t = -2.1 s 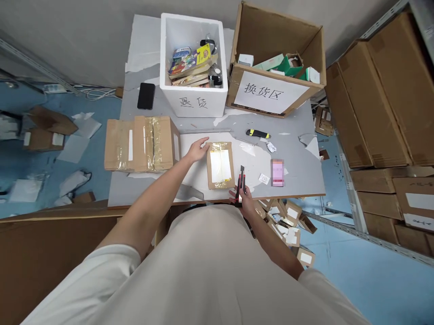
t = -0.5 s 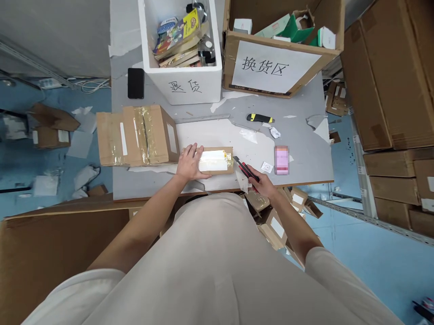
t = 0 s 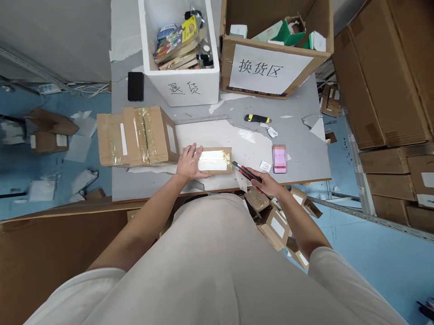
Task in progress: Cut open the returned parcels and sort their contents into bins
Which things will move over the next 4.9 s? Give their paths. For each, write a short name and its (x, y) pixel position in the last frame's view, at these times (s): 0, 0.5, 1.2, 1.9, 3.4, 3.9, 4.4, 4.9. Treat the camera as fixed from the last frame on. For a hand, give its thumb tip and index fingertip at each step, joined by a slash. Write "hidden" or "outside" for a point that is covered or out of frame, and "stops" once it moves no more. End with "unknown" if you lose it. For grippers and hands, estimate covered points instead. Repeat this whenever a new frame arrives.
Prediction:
small taped cardboard parcel: (212, 161) (210, 162) (200, 164) (190, 163) (186, 173) (186, 171) (125, 178) (125, 178)
red and black utility knife: (247, 173) (257, 179) (252, 174) (247, 169) stops
blue illustrated children's book: hidden hidden hidden hidden hidden hidden (199, 154) (186, 147)
translucent white wrapping sleeve: hidden hidden hidden (208, 156) (208, 156) (200, 158) (197, 156) (179, 146)
left hand: (209, 176)/(202, 147) (210, 176)/(202, 147) (205, 184)/(207, 169) (201, 183)/(203, 168) (191, 174)/(186, 162) (195, 176)/(185, 156) (202, 162)/(198, 147) (167, 154)/(180, 144)
right hand: (251, 182)/(246, 168) (259, 187)/(257, 174) (229, 156)/(233, 139) (215, 137)/(217, 127) (236, 159)/(232, 156) (217, 154)/(213, 149) (203, 150)/(195, 149) (212, 149)/(208, 137)

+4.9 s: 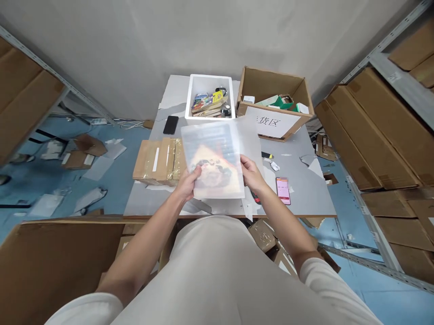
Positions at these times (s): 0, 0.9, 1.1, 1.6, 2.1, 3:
blue illustrated children's book: (213, 163) (231, 167) (225, 172) (227, 179) (229, 169) (233, 180)
translucent white wrapping sleeve: (212, 160) (163, 201) (159, 203) stops
left hand: (200, 166)/(206, 163) (182, 193)/(171, 182) (196, 194)/(200, 184) (192, 191)/(195, 181) (181, 181)/(204, 181) (206, 192)/(210, 197)
right hand: (233, 164)/(229, 158) (233, 168)/(233, 162) (235, 168)/(233, 160) (240, 155)/(232, 145) (227, 141)/(229, 147) (230, 153)/(224, 142)

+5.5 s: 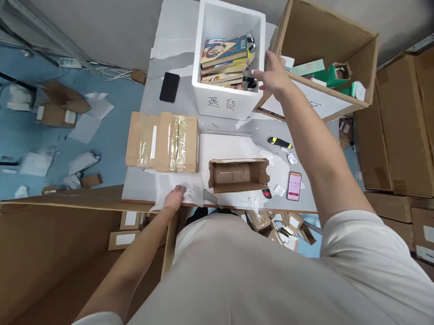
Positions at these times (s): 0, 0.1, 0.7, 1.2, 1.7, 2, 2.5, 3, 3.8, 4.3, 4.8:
small taped cardboard parcel: (237, 175) (237, 175) (235, 170) (234, 170) (317, 262) (307, 261) hidden hidden hidden hidden hidden
translucent white wrapping sleeve: (179, 190) (177, 192) (203, 196) (209, 196) (303, 238) (320, 242) hidden hidden hidden hidden hidden
cardboard parcel with glossy tape: (177, 143) (177, 143) (177, 143) (177, 143) (177, 143) (177, 143) (177, 143) (183, 145) (230, 180) (228, 175) (228, 172)
left hand: (182, 200)/(186, 189) (182, 197)/(185, 192) (204, 189)/(205, 186) (219, 191)/(216, 184) (314, 238)/(306, 240) (303, 253)/(298, 244) (183, 180)/(185, 178) (146, 174)/(172, 163) (208, 184)/(205, 169) (211, 197)/(209, 188) (206, 185)/(206, 177)
right hand: (259, 75)/(271, 56) (272, 85)/(282, 65) (261, 194)/(265, 176) (251, 188)/(254, 176) (332, 304)/(328, 294) (308, 279)/(307, 275) (251, 169)/(248, 163) (161, 112)/(173, 117) (259, 198)/(260, 182) (245, 203)/(245, 190) (253, 189)/(250, 180)

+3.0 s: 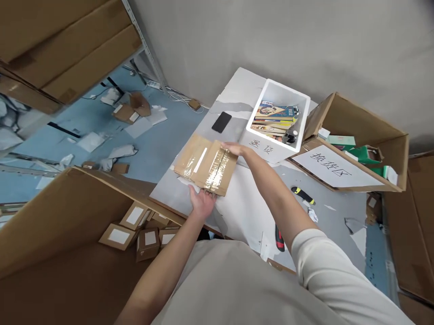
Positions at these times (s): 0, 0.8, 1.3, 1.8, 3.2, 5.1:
cardboard parcel with glossy tape: (218, 168) (248, 214) (245, 208) (247, 205) stops
left hand: (191, 184)/(210, 181) (236, 211)/(234, 195) (229, 224)/(228, 215) (230, 211)/(230, 203) (225, 222)/(223, 216) (227, 218)/(226, 211)
right hand: (220, 141)/(223, 145) (280, 244)/(280, 227) (258, 245)/(261, 230) (272, 233)/(269, 221) (261, 237)/(260, 231) (263, 237)/(263, 225)

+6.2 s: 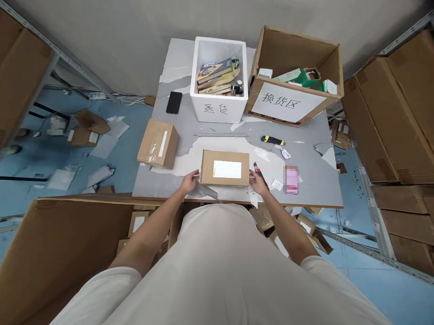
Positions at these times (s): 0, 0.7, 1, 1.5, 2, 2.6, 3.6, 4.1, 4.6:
red and black utility knife: (260, 174) (260, 174) (260, 174) (258, 171) (241, 147) (191, 168) (279, 163) (293, 166) (286, 177)
left hand: (201, 176)/(203, 172) (202, 170)/(201, 178) (207, 176)/(204, 175) (207, 176)/(199, 168) (212, 183)/(216, 176) (212, 182)/(216, 175) (217, 185)/(217, 166) (216, 186)/(216, 155) (217, 183)/(217, 155)
right hand: (246, 179)/(244, 172) (247, 172)/(247, 177) (247, 171)/(249, 180) (257, 180)/(260, 176) (250, 161)/(250, 146) (226, 168)/(213, 165) (273, 180)/(272, 168) (262, 185)/(261, 173) (266, 202)/(259, 191)

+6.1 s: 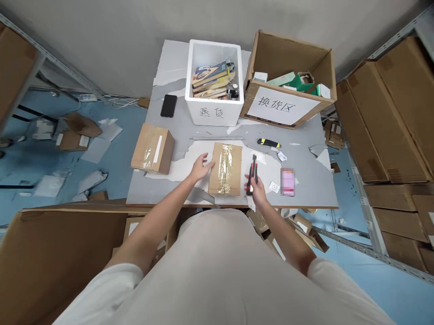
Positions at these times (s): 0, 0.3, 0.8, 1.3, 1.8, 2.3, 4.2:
red and black utility knife: (252, 174) (247, 191) (256, 165) (257, 176) (255, 180) hidden (267, 182)
left hand: (213, 162)/(209, 154) (218, 147)/(219, 142) (202, 173)/(197, 169) (209, 182)/(209, 160) (216, 189)/(213, 160) (215, 188)/(213, 162) (205, 180)/(205, 177)
right hand: (251, 176)/(250, 174) (248, 192)/(246, 190) (255, 165)/(255, 165) (257, 178)/(257, 171) (257, 183)/(257, 172) unknown

